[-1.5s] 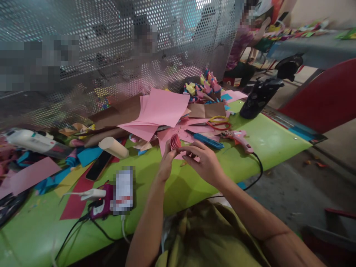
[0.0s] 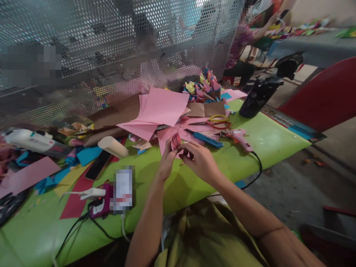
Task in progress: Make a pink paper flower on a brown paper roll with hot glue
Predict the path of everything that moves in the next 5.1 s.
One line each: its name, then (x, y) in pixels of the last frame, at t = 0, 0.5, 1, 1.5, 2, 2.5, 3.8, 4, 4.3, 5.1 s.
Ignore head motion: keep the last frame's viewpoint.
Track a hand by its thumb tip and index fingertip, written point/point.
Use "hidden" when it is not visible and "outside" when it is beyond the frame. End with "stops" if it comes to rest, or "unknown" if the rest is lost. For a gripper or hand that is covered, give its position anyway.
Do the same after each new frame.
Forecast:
pink paper flower on brown roll: (176, 142) (175, 143) (176, 142) (170, 141) (167, 139) (164, 137) (173, 139) (177, 141) (182, 143) (181, 140)
left hand: (176, 149)/(177, 138) (176, 150)/(176, 138) (177, 149)/(178, 138) (173, 146)/(172, 139) (174, 147)/(169, 135) (173, 144)/(166, 138) (178, 149)/(179, 146) (181, 151)/(182, 147) (185, 153)/(183, 146) (184, 152)/(181, 150)
right hand: (183, 155)/(176, 152) (178, 153)/(176, 154) (178, 152)/(177, 153) (180, 151)/(178, 152) (186, 144)/(185, 142) (181, 140)/(181, 135) (187, 137)/(184, 135) (187, 137)/(185, 135) (189, 136)/(186, 134) (188, 141)/(188, 143)

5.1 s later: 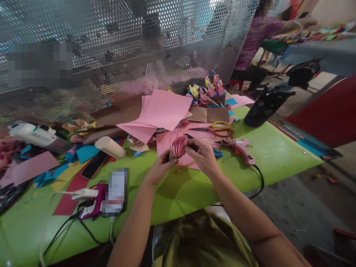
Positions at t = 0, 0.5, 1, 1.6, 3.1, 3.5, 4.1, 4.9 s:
pink paper flower on brown roll: (179, 147) (177, 146) (179, 145) (178, 145) (177, 146) (177, 145) (178, 145) (171, 142)
left hand: (181, 160)/(178, 156) (180, 157)/(177, 151) (180, 157)/(175, 150) (179, 156)/(175, 150) (175, 158)/(174, 153) (175, 157)/(173, 152) (175, 158)/(174, 151) (175, 152)/(172, 154)
right hand: (185, 149)/(185, 150) (184, 147)/(184, 147) (182, 149)/(176, 148) (182, 152)/(179, 154) (178, 154)/(179, 156) (179, 154)/(178, 153) (178, 154)/(179, 156) (179, 152)/(181, 153)

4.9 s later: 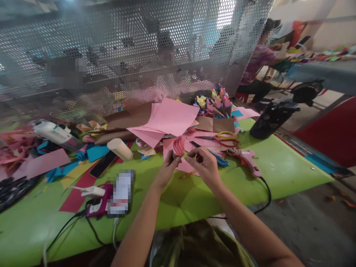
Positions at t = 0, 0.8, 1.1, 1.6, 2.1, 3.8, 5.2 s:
pink paper flower on brown roll: (179, 148) (179, 148) (173, 148) (168, 149) (166, 146) (186, 177) (184, 180)
left hand: (182, 157)/(179, 159) (180, 157)/(179, 159) (180, 161)/(176, 151) (177, 156)/(173, 151) (175, 155)/(169, 150) (173, 152)/(177, 152) (178, 159)/(184, 158)
right hand: (186, 157)/(188, 158) (185, 158)/(188, 158) (186, 157)/(189, 162) (185, 158)/(183, 157) (186, 157)/(184, 157) (196, 171)/(172, 154) (189, 179)/(172, 154)

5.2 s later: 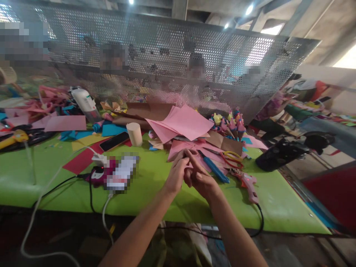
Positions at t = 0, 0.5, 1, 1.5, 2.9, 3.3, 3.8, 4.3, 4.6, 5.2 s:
pink paper flower on brown roll: (188, 176) (190, 172) (188, 169) (192, 171) (190, 170) (189, 170) (190, 170) (191, 170) (193, 170) (195, 166)
left hand: (188, 155)/(193, 157) (189, 152)/(189, 154) (181, 153)/(182, 160) (193, 163)/(195, 165) (191, 164)/(189, 163) (193, 165)/(189, 166) (192, 163)/(187, 167) (192, 161)/(195, 160) (196, 162)/(196, 164) (183, 160)/(183, 164)
right hand: (195, 174)/(182, 151) (189, 170)/(185, 148) (179, 171)/(184, 148) (188, 162)/(188, 146) (187, 163)/(186, 150) (187, 165)/(182, 153) (187, 163)/(183, 153) (193, 162)/(186, 155) (193, 163)/(183, 155) (206, 154)/(188, 150)

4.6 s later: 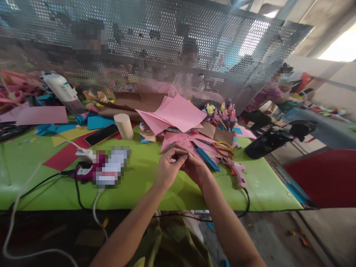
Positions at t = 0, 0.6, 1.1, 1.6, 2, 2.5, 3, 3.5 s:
pink paper flower on brown roll: (185, 162) (187, 158) (187, 159) (187, 158) (185, 159) (184, 160) (198, 158) (199, 151)
left hand: (189, 154)/(189, 156) (175, 152)/(175, 156) (185, 162)/(183, 164) (178, 155)/(177, 157) (180, 155)/(180, 157) (179, 157)/(179, 160) (182, 159)/(177, 169) (173, 151)/(172, 145)
right hand: (185, 155)/(176, 147) (199, 146)/(181, 142) (198, 147)/(180, 141) (198, 148)/(182, 139) (192, 153)/(181, 139) (187, 158)/(180, 140) (198, 149)/(194, 141) (195, 149)/(199, 135)

